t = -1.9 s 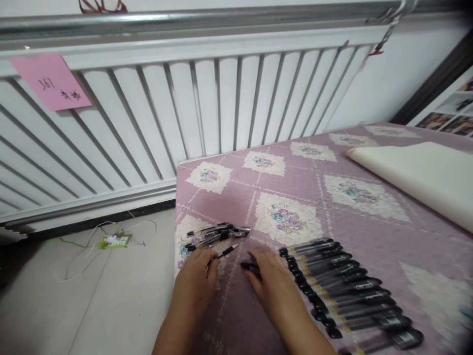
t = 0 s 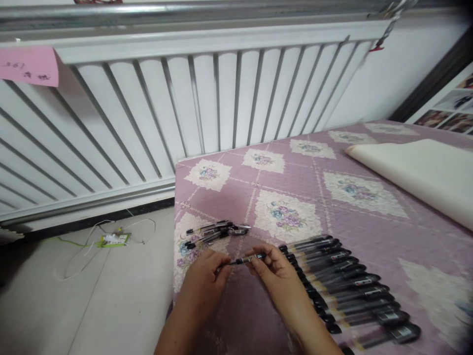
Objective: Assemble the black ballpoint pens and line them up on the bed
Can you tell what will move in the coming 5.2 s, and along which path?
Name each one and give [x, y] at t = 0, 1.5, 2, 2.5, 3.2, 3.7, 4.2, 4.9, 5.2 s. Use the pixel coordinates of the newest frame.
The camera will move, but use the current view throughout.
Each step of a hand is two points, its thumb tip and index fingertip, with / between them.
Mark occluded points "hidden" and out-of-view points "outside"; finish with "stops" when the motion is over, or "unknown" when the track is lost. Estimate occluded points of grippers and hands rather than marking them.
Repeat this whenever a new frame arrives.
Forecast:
black ballpoint pen: [232, 261] [298, 253] [329, 256] [330, 258] hidden hidden hidden hidden hidden
black ballpoint pen: [206, 239] [206, 239] [206, 239] [206, 239] [206, 239] [205, 242] [198, 243] [191, 245] [182, 244]
black pen cap: [254, 257] [331, 252] [359, 254] [360, 253] hidden hidden hidden hidden hidden
black pen cap: hidden hidden hidden hidden hidden hidden [229, 234] [246, 260] [255, 267]
left hand: [227, 265]/[234, 263] [241, 273]/[243, 263] [242, 277]/[246, 269] [240, 276]/[245, 268] [199, 245]/[202, 232] [199, 245]/[203, 242] [191, 246]/[197, 244] [187, 255]/[193, 254] [176, 252]/[183, 247]
right hand: [252, 255]/[252, 249] [327, 248]/[324, 236] [348, 248]/[352, 239] [352, 248]/[353, 239] [303, 248]/[300, 243] [258, 255]/[252, 250] [234, 244]/[230, 225] [248, 262]/[246, 247] [208, 251]/[206, 244]

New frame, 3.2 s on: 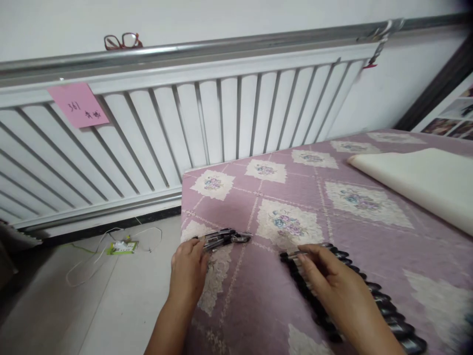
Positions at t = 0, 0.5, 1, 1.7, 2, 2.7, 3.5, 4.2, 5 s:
black ballpoint pen: [209, 246] [208, 248] [202, 248] [196, 250] [189, 248] [199, 250] [224, 272] [232, 284] [230, 278]
black pen cap: hidden hidden [230, 241] [247, 266] [254, 274] stops
left hand: [203, 251]/[205, 239] [203, 251]/[207, 249] [196, 251]/[201, 249] [192, 260]/[197, 259] [182, 256]/[189, 252] [187, 258]/[192, 257] [213, 274]/[220, 276] [217, 282]/[227, 285] [221, 267]/[216, 266]
right hand: [299, 254]/[297, 250] [258, 261]/[252, 256] [236, 251]/[232, 233] [249, 269]/[247, 254] [211, 257]/[209, 251] [211, 255]/[211, 255] [267, 292]/[271, 285] [270, 300]/[271, 290] [261, 300]/[262, 290]

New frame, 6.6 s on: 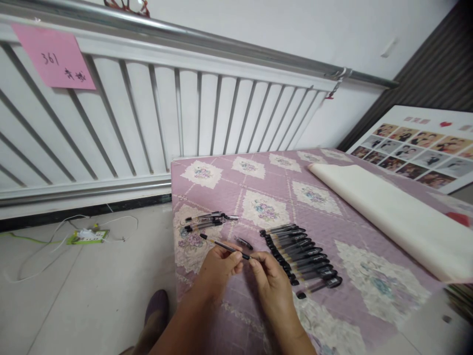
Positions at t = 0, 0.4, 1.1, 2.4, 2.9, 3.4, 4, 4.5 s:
black ballpoint pen: [225, 247] [225, 246] [226, 245] [229, 247] [212, 235] [211, 235] [227, 244] [228, 245]
small silver pen tip: [250, 258] hidden hidden [253, 261] [233, 237] [232, 237] hidden hidden
left hand: [245, 253]/[239, 250] [246, 253]/[239, 250] [247, 254]/[241, 251] [239, 246]/[235, 249] [218, 229]/[214, 230] [220, 230]/[215, 231] [231, 238]/[225, 238] [236, 244]/[232, 243]
right hand: [252, 258]/[248, 262] [250, 260]/[246, 268] [249, 261]/[247, 266] [251, 261]/[251, 266] [243, 254]/[239, 245] [248, 245]/[249, 240] [245, 250]/[243, 245] [244, 252]/[240, 248]

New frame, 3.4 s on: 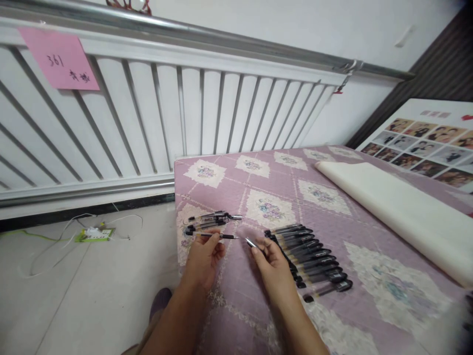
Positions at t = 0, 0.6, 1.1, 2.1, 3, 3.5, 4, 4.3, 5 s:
black ballpoint pen: [214, 236] [231, 245] [232, 245] [242, 253] [289, 245] [297, 245] hidden hidden hidden
black ballpoint pen: hidden hidden hidden [207, 226] [207, 226] [207, 226] [207, 226] [206, 224] [215, 236]
black pen cap: [252, 245] [252, 251] [250, 254] [263, 258] hidden hidden hidden hidden hidden
left hand: [223, 231]/[219, 231] [235, 239]/[229, 238] [240, 245]/[235, 243] [232, 239]/[227, 235] [245, 256]/[247, 254] [241, 253]/[244, 251] [219, 236]/[224, 233] [211, 234]/[213, 225] [218, 233]/[217, 235]
right hand: [252, 246]/[254, 240] [249, 251]/[247, 246] [248, 253]/[244, 248] [259, 259]/[254, 254] [297, 247]/[289, 241] [310, 244]/[298, 238] [290, 239]/[285, 235] [261, 244]/[255, 240] [258, 242]/[249, 238]

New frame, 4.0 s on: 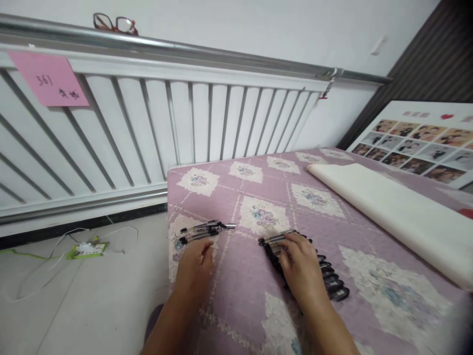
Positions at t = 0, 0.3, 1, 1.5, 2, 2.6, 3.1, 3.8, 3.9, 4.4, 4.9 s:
black ballpoint pen: [198, 237] [197, 235] [207, 247] [210, 253] [213, 249] [216, 258] [210, 255] [216, 253] stops
left hand: [210, 247]/[215, 244] [203, 245]/[205, 236] [210, 244]/[209, 245] [221, 233]/[225, 229] [229, 232]/[229, 232] [233, 254]/[236, 254] [215, 256]/[216, 248] [218, 254]/[223, 255] stops
right hand: [282, 246]/[277, 242] [253, 254]/[246, 250] [249, 251]/[241, 248] [252, 252]/[243, 249] [256, 252]/[247, 249] [243, 252]/[237, 255] [244, 248]/[241, 251] [241, 249]/[239, 248] [243, 249]/[239, 248] [240, 252]/[237, 250] [239, 253]/[236, 251]

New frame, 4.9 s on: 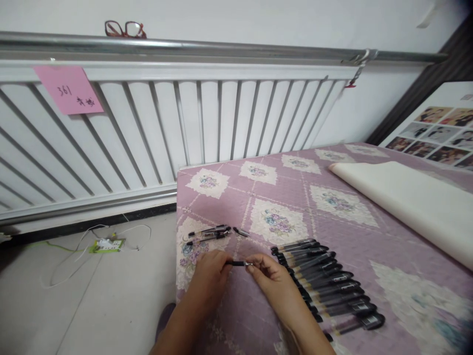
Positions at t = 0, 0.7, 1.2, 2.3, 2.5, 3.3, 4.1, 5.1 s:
black ballpoint pen: [226, 263] [227, 265] [228, 265] [230, 266] [231, 266] [233, 265] [229, 258] [245, 239]
small silver pen tip: [248, 263] [248, 266] [249, 265] [249, 266] [250, 265] [255, 260] [247, 253] [264, 233]
left hand: [228, 265]/[235, 265] [229, 267]/[235, 268] [230, 267]/[237, 267] [229, 270]/[238, 256] [230, 269]/[238, 256] [232, 267]/[237, 270] [229, 263]/[235, 260] [249, 240]/[251, 240]
right hand: [248, 265]/[245, 262] [247, 264]/[245, 267] [246, 264]/[242, 265] [248, 263]/[246, 265] [248, 262]/[250, 274] [254, 257]/[252, 257] [251, 256]/[248, 254] [288, 252]/[281, 252]

